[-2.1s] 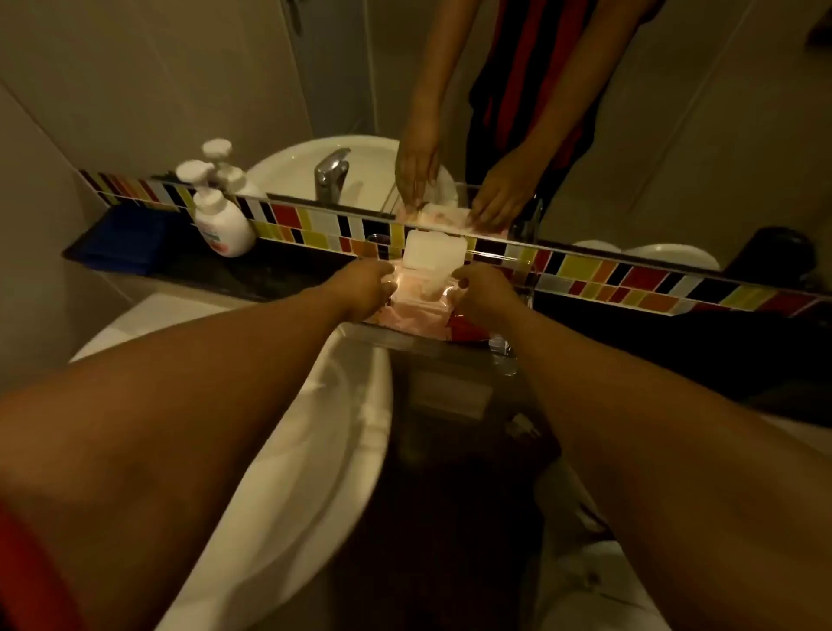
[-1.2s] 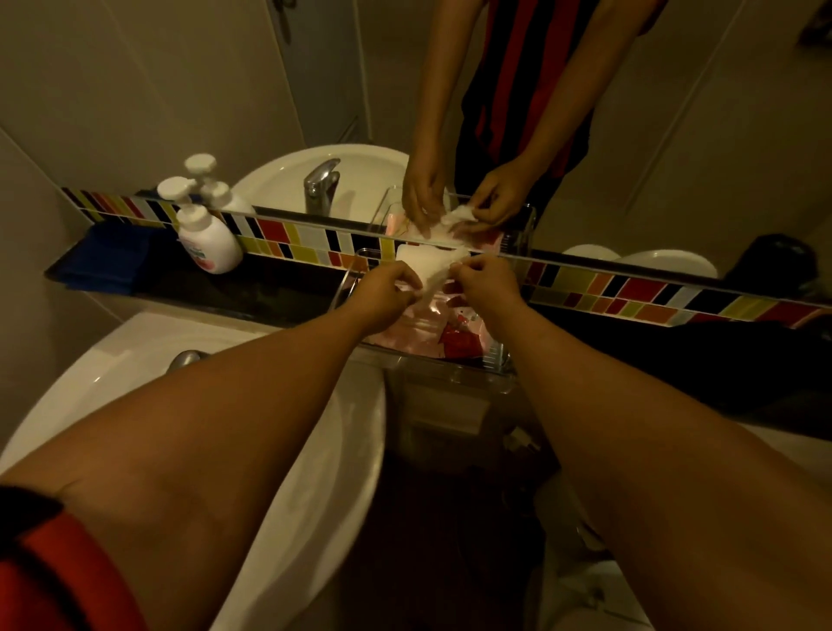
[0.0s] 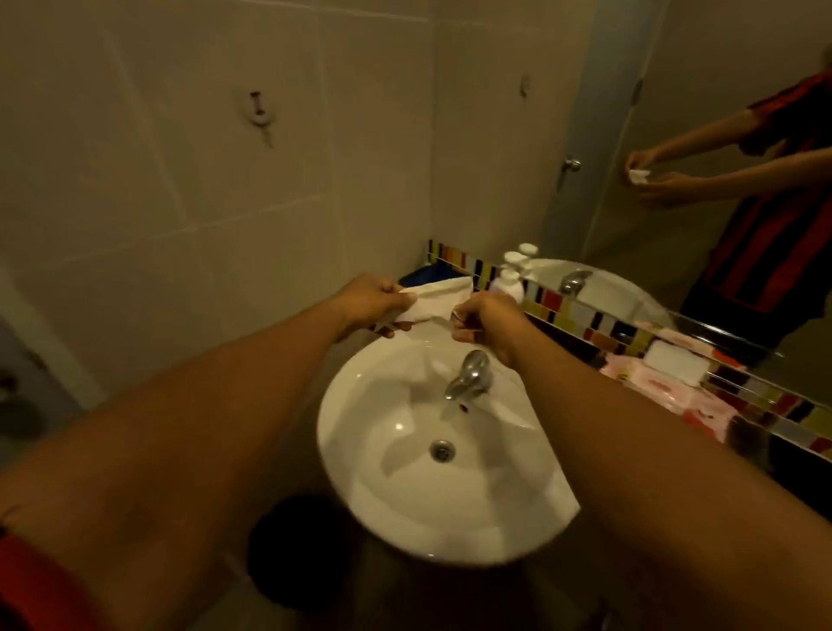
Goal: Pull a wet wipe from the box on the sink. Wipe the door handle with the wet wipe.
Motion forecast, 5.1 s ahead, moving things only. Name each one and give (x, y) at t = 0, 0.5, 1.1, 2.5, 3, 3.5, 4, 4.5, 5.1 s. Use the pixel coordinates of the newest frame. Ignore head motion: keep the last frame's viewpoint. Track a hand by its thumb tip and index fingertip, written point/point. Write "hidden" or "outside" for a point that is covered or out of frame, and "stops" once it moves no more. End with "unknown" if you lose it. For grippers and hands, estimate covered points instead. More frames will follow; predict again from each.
white wet wipe: (437, 299) (112, 358) outside outside outside outside outside outside outside
left hand: (415, 298)/(413, 306) (65, 351)/(87, 356) outside outside outside outside outside outside outside
right hand: (459, 315)/(455, 307) (136, 364)/(150, 358) outside (23, 392)/(40, 390) (33, 395)/(45, 398) (17, 363)/(22, 372) (9, 387)/(27, 388) outside outside

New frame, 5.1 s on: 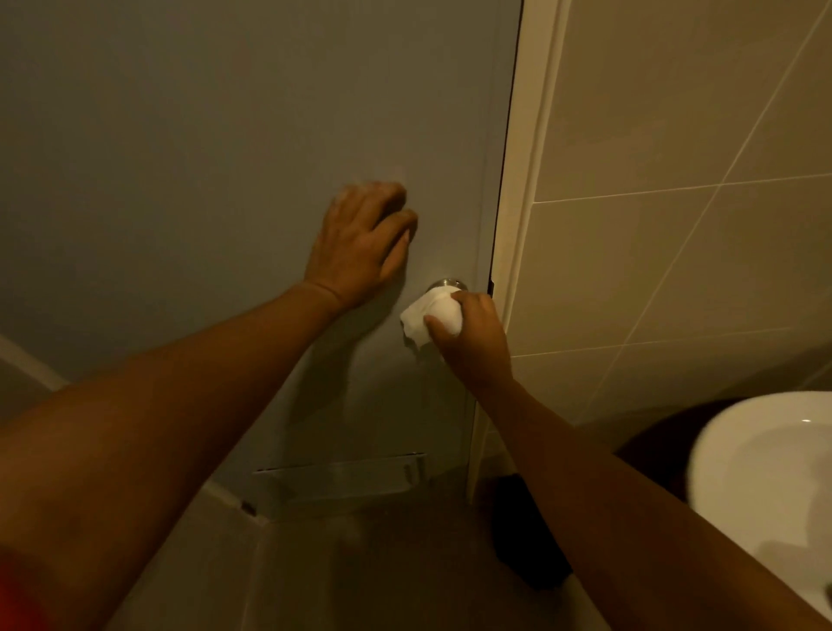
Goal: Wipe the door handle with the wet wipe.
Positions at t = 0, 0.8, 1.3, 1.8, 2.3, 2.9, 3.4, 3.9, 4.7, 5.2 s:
white wet wipe: (433, 314) (436, 300) (441, 310) (435, 300) (435, 304) (437, 295) (437, 306) (439, 310) (460, 308) (464, 297)
left hand: (406, 232)/(404, 211) (408, 238)/(424, 177) (409, 239)/(424, 178) (410, 239)/(425, 178) (410, 239)/(425, 178) (410, 240)/(425, 179) (409, 240)/(424, 179) (407, 238)/(422, 178) (456, 314)/(444, 297) (471, 304)/(454, 295)
right hand: (430, 318)/(457, 294) (440, 296)/(458, 296) (426, 321)/(436, 300) (437, 302)/(456, 297) (424, 319)/(452, 290) (449, 302)/(448, 298) (421, 313)/(432, 296) (422, 319)/(434, 298) (492, 334)/(476, 300) (505, 247)/(472, 196)

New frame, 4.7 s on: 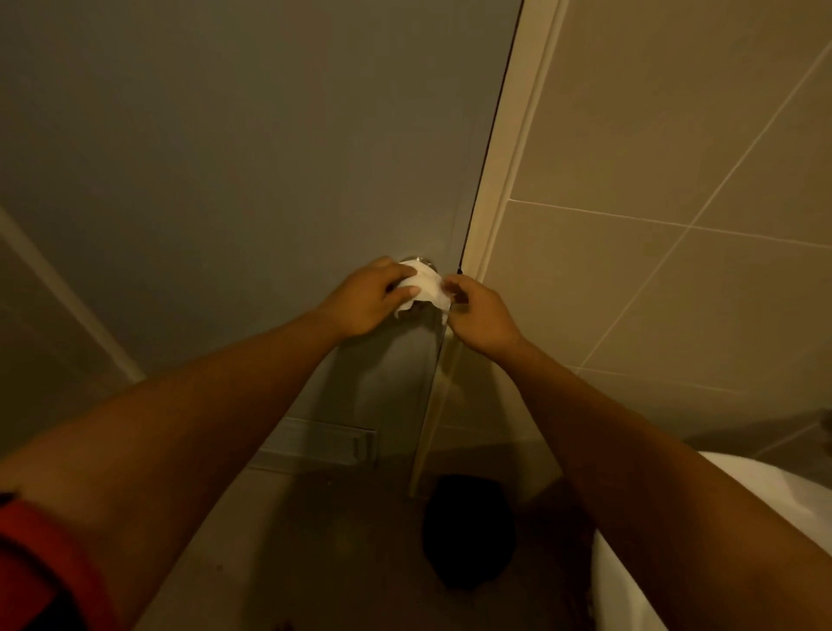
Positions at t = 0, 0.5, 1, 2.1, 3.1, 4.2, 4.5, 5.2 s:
left hand: (416, 288)/(413, 272) (434, 282)/(422, 273) (424, 311)/(434, 290) (437, 283)/(434, 269) (402, 290)/(403, 276) (410, 301)/(420, 274) (407, 305)/(400, 284) (406, 304)/(399, 284)
right hand: (447, 316)/(442, 282) (474, 234)/(453, 178) (475, 231)/(451, 177) (479, 225)/(451, 176) (420, 304)/(426, 286) (415, 304)/(422, 289) (407, 298)/(416, 280) (410, 298)/(421, 275)

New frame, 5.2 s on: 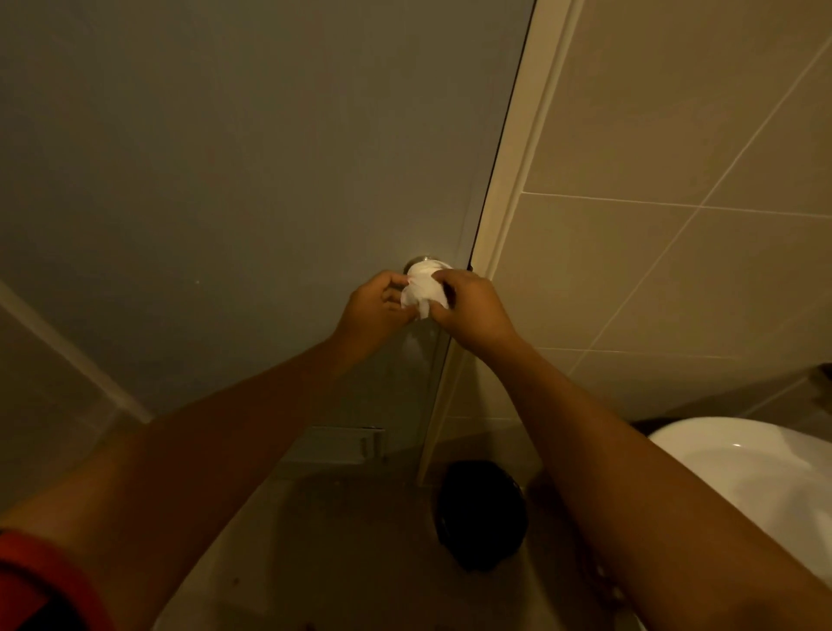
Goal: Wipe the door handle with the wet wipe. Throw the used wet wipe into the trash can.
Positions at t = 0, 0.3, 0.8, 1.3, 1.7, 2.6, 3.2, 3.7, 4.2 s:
white wet wipe: (425, 286) (432, 289) (425, 285) (427, 287) (418, 319) (495, 385) (522, 460) (488, 499) (470, 522)
left hand: (420, 307)/(409, 287) (426, 305)/(432, 278) (415, 311)/(405, 288) (415, 305)/(404, 284) (398, 341)/(397, 337) (465, 396)/(478, 385) (514, 458)/(517, 450) (476, 487)/(482, 487) (473, 488)/(471, 486)
right hand: (423, 301)/(431, 276) (422, 311)/(422, 301) (423, 300)/(432, 271) (426, 304)/(437, 283) (443, 332)/(435, 330) (531, 413)/(526, 404) (542, 484)/(541, 476) (506, 500)/(507, 499) (494, 490)/(497, 487)

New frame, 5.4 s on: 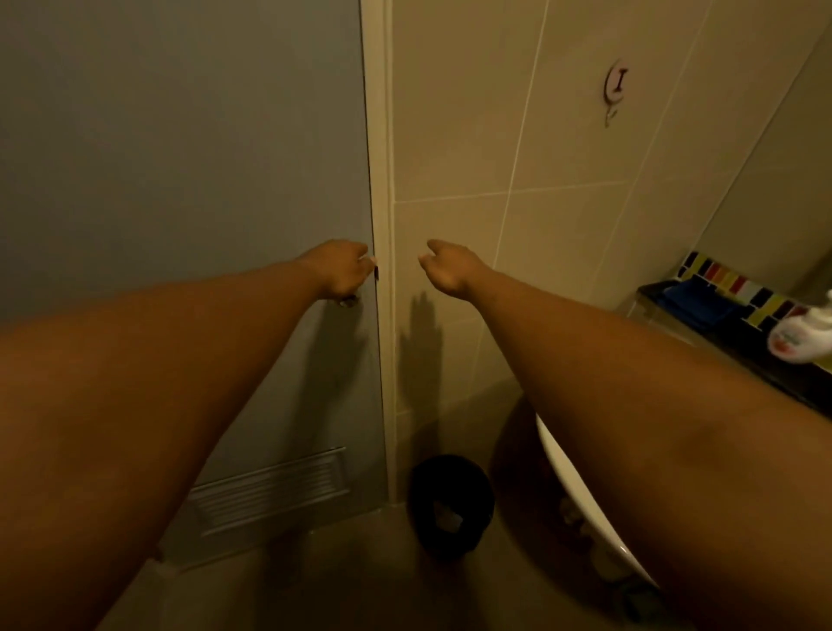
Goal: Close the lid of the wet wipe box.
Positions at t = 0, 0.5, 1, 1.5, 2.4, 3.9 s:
left hand: (373, 258)/(362, 262) (454, 208)/(437, 193) (688, 233)/(659, 222) outside outside outside
right hand: (423, 255)/(435, 242) (522, 226)/(535, 208) (777, 258)/(774, 253) outside outside outside

